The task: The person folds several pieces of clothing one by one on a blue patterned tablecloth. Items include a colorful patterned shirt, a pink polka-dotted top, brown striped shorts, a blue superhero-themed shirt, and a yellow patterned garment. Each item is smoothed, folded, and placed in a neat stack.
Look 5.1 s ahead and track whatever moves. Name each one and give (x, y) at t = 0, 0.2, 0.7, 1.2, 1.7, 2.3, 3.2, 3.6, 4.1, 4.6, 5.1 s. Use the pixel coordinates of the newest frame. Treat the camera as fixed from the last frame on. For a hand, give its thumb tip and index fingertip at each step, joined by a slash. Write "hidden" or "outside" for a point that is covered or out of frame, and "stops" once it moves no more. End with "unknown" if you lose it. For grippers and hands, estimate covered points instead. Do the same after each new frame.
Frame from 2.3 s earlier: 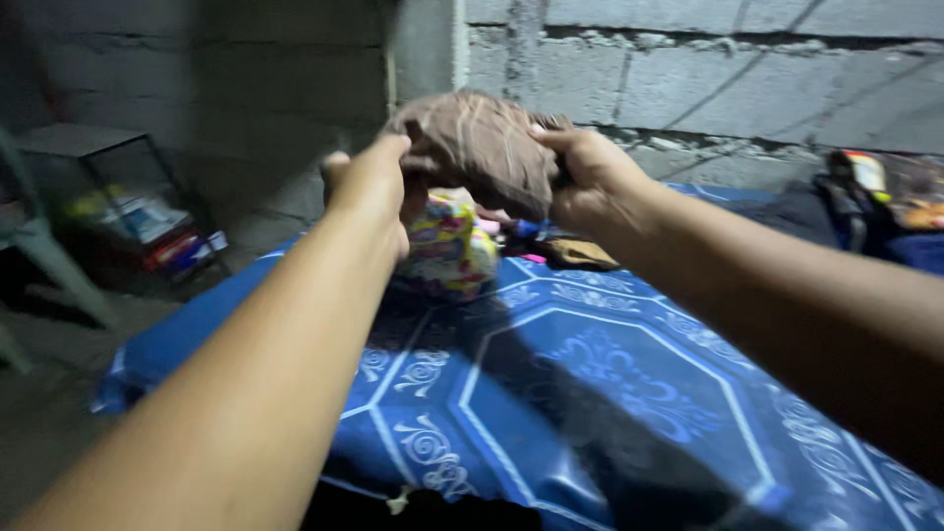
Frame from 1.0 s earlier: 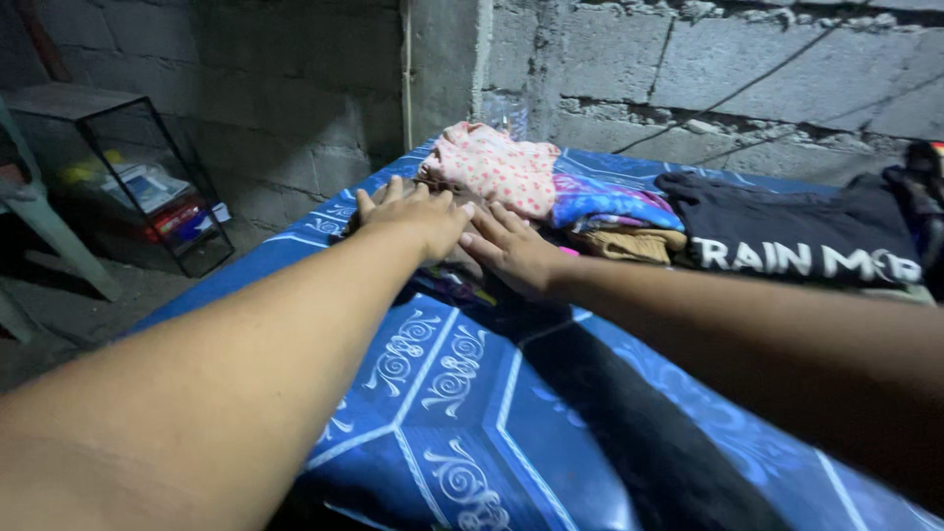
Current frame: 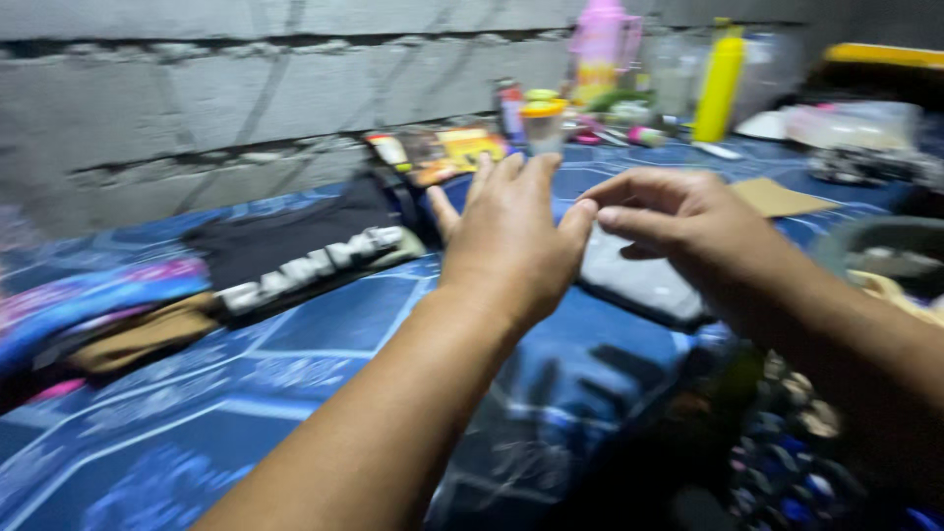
blue superhero print shirt: hidden hidden (875, 300) (879, 278) (930, 198) (689, 206) (368, 422) (342, 428) (338, 431) (317, 436) (359, 374)
left hand: (592, 210)/(551, 161) (762, 228)/(732, 172) outside outside/(922, 349) outside/(777, 192) (746, 264)/(709, 233) (323, 395)/(268, 332) (166, 395)/(166, 384) (224, 412)/(197, 376) (207, 359)/(224, 340) (327, 343)/(313, 272)
right hand: (604, 219)/(584, 212) (783, 174)/(759, 180) (892, 302)/(897, 286) (925, 286)/(918, 272) outside/(937, 101) (721, 97)/(672, 120) (413, 317)/(415, 288) (435, 307)/(439, 307) (420, 326)/(440, 318) (382, 283)/(381, 276) (318, 228)/(311, 230)

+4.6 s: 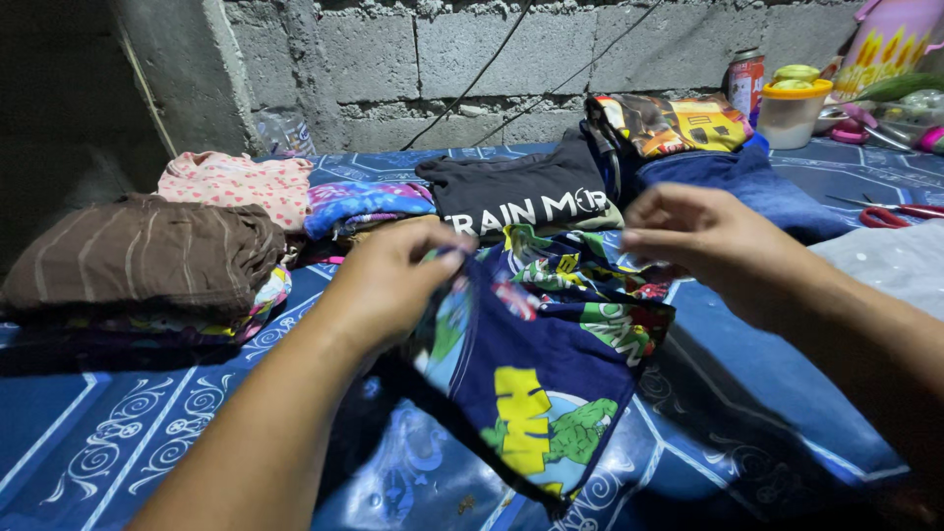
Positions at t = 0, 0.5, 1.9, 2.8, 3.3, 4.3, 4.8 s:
blue superhero print shirt: (528, 354) (597, 312) (572, 235) (600, 337) (481, 278) (513, 236) (472, 274)
left hand: (464, 262)/(475, 251) (593, 274)/(577, 211) (419, 168)/(443, 185) (499, 306)/(511, 321) (360, 184)/(327, 136) (302, 95)/(308, 150) (259, 135)/(293, 187)
right hand: (621, 238)/(614, 232) (599, 171)/(583, 172) (737, 65)/(715, 98) (704, 169)/(687, 184) (708, 125)/(700, 121) (651, 174)/(624, 174) (708, 146)/(692, 144)

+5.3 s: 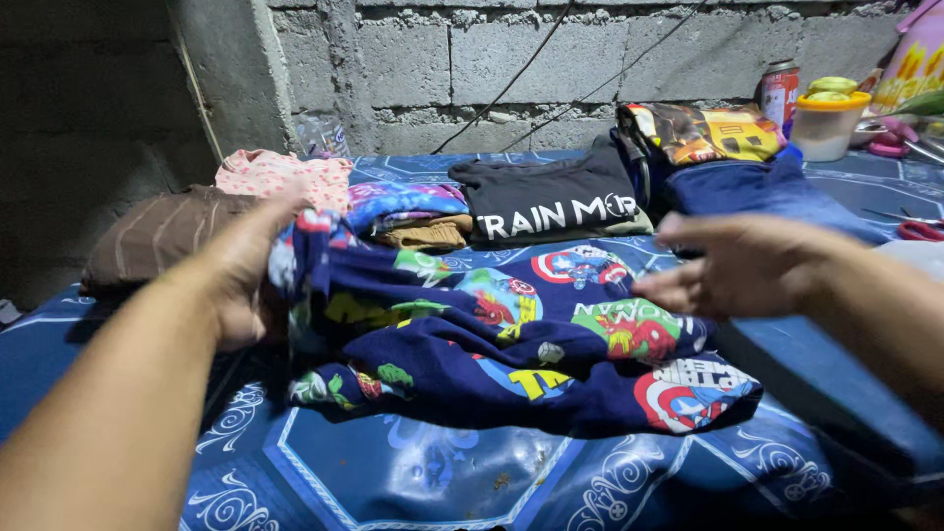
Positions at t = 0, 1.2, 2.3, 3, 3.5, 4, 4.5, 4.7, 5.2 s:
blue superhero print shirt: (509, 336) (511, 328) (514, 273) (536, 287) (561, 295) (558, 298) (552, 303) (549, 299) (543, 282)
left hand: (308, 190)/(346, 247) (319, 274)/(313, 296) (250, 142)/(269, 144) (306, 189)/(310, 204) (337, 275)/(330, 314) (339, 275)/(341, 306) (331, 206)/(350, 181) (338, 200)/(356, 175) (320, 185)/(338, 167)
right hand: (673, 224)/(669, 233) (620, 265)/(626, 275) (771, 78)/(754, 92) (799, 163)/(790, 150) (841, 133)/(835, 121) (832, 141)/(828, 123) (810, 160)/(808, 145) (813, 162)/(810, 144) (808, 151)/(789, 122)

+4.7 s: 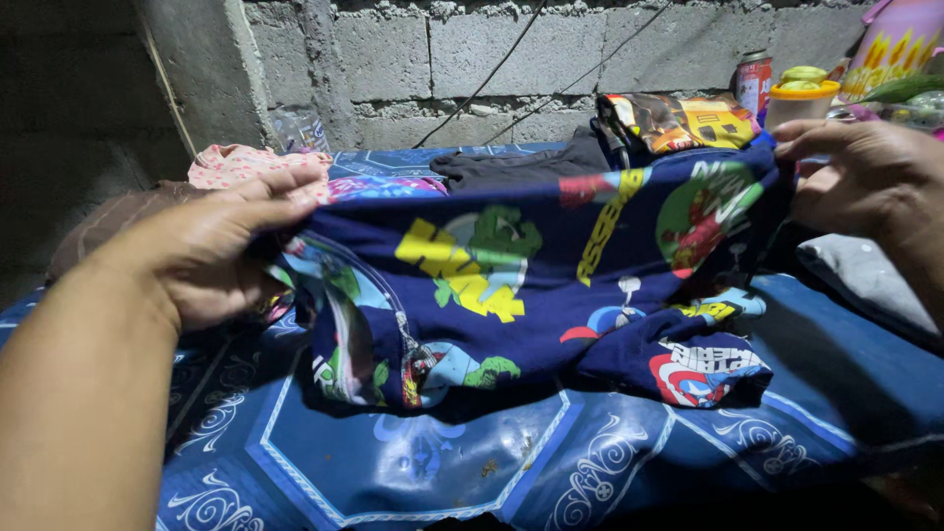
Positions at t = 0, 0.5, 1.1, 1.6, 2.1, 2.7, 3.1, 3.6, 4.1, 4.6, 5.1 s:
blue superhero print shirt: (531, 288) (524, 271) (529, 255) (560, 145) (542, 216) (535, 258) (542, 328) (532, 333) (527, 344) (532, 336) (537, 351)
left hand: (314, 192)/(332, 166) (294, 176)/(312, 159) (287, 199)/(293, 187) (232, 69)/(259, 126) (371, 147)/(417, 180) (338, 290)/(339, 282) (301, 431)/(312, 417) (377, 222)/(361, 227) (408, 216)/(401, 221) (387, 176)/(390, 161) (298, 282)/(329, 265)
right hand: (786, 146)/(783, 128) (781, 135)/(762, 106) (782, 149)/(766, 125) (757, 109)/(733, 125) (708, 129)/(686, 139) (760, 263)/(737, 254) (816, 349)/(777, 333) (640, 226)/(646, 220) (620, 242)/(585, 214) (613, 227)/(601, 205) (676, 259)/(690, 253)

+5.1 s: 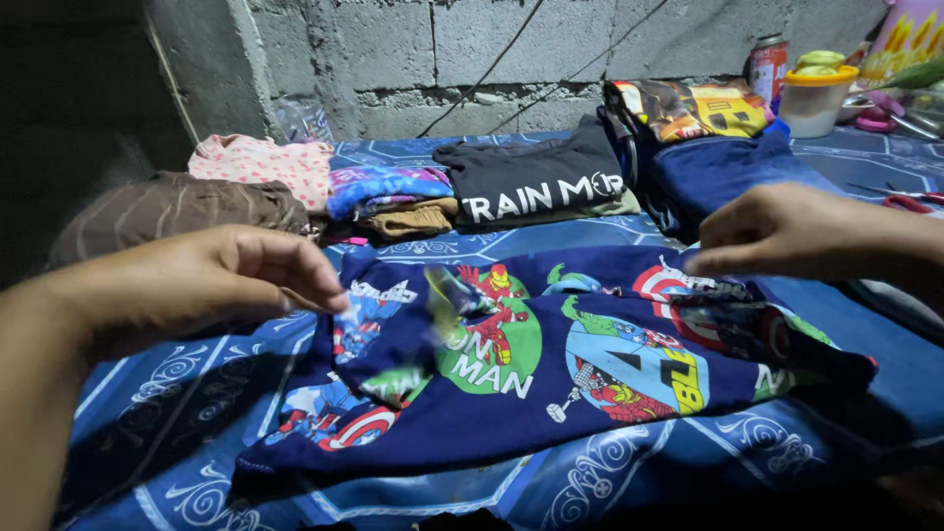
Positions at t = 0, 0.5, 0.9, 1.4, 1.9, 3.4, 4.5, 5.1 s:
blue superhero print shirt: (546, 361) (545, 359) (542, 319) (556, 322) (549, 322) (518, 324) (545, 332) (499, 328)
left hand: (303, 290)/(334, 273) (380, 256)/(378, 250) (343, 267)/(350, 238) (527, 285)/(497, 245) (521, 328)/(499, 277) (795, 389)/(790, 347) (869, 312)/(836, 307) (495, 370)/(469, 383)
right hand: (690, 267)/(705, 261) (704, 245)/(717, 240) (724, 252)/(732, 243) (744, 263)/(792, 286) (723, 264)/(731, 265) (751, 282)/(765, 286) (709, 193)/(707, 181) (505, 227)/(510, 231)

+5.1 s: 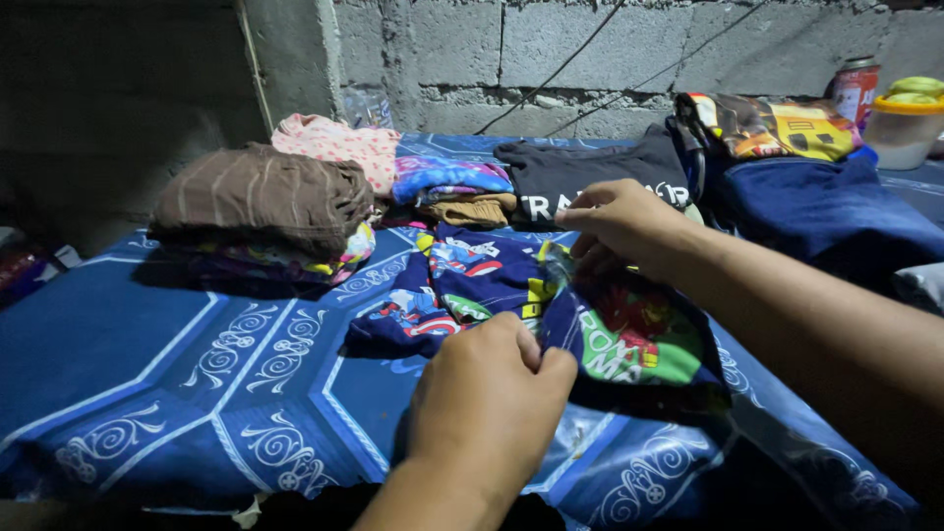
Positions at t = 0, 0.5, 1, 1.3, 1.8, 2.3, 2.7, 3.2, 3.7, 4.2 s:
blue superhero print shirt: (553, 317) (520, 309) (539, 313) (541, 318) (576, 317) (556, 316) (516, 325) (537, 326) (519, 310) (554, 216)
left hand: (554, 354)/(524, 364) (647, 339)/(593, 272) (780, 448)/(690, 322) (725, 401)/(703, 349) (821, 320)/(814, 315) (501, 282)/(493, 293) (436, 303)/(435, 282) (560, 334)/(521, 271) (595, 399)/(582, 334) (503, 137)/(560, 165)
right hand: (565, 221)/(569, 226) (612, 286)/(600, 251) (690, 261)/(719, 249) (670, 284)/(676, 251) (721, 201)/(707, 176) (512, 192)/(499, 178) (479, 209)/(474, 205) (534, 280)/(519, 250) (569, 235)/(551, 228) (661, 173)/(602, 193)

